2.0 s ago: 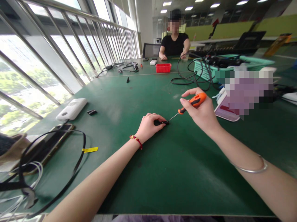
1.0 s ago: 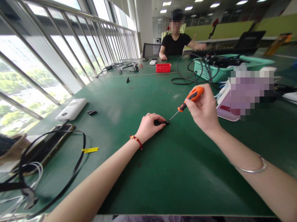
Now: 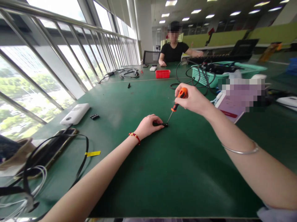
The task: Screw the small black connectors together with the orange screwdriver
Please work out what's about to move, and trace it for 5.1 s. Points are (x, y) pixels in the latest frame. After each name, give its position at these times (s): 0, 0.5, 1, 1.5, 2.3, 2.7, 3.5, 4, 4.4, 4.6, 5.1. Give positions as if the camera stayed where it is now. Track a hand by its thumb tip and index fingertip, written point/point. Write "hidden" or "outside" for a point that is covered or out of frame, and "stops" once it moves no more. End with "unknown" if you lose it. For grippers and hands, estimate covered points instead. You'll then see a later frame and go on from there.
orange and black screwdriver: (177, 104) (175, 103) stops
right hand: (174, 100)/(177, 97) (172, 94)/(175, 97) (171, 92)/(175, 99) (169, 97)/(175, 101) (167, 98)/(172, 99) (166, 102)/(169, 99) (168, 100)/(170, 99) (169, 101)/(170, 98) (169, 100)/(170, 98) (167, 98)/(171, 101) (167, 97)/(172, 101)

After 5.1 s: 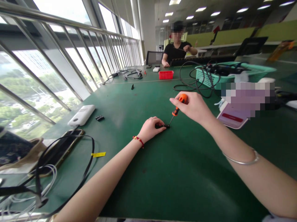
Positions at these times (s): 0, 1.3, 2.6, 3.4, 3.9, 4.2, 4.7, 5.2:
orange and black screwdriver: (177, 109) (179, 105) (186, 111) (185, 122) (182, 123) (181, 123) (180, 126) (179, 128)
right hand: (171, 102)/(177, 105) (174, 99)/(177, 102) (183, 108)/(186, 105) (189, 115)/(188, 121) (185, 117)/(185, 123) (183, 118)/(184, 124) (176, 123)/(181, 115) (173, 126)/(176, 119)

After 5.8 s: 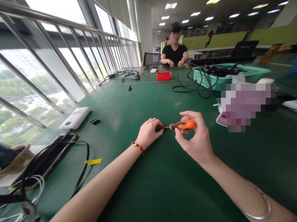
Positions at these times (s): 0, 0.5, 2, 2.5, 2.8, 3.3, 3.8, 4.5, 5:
orange and black screwdriver: (179, 126) (182, 130) (190, 118) (182, 120) (180, 121) (175, 123) (175, 122) (175, 123) (173, 124)
small black connector: (160, 128) (160, 128) (163, 128) (164, 128) (164, 127) stops
right hand: (176, 130)/(181, 117) (177, 129)/(180, 130) (191, 112)/(190, 117) (177, 120)/(177, 121) (175, 121)/(175, 122) (172, 129)/(169, 125) (172, 129)/(170, 126) (173, 129)/(170, 126) (167, 130)/(168, 126)

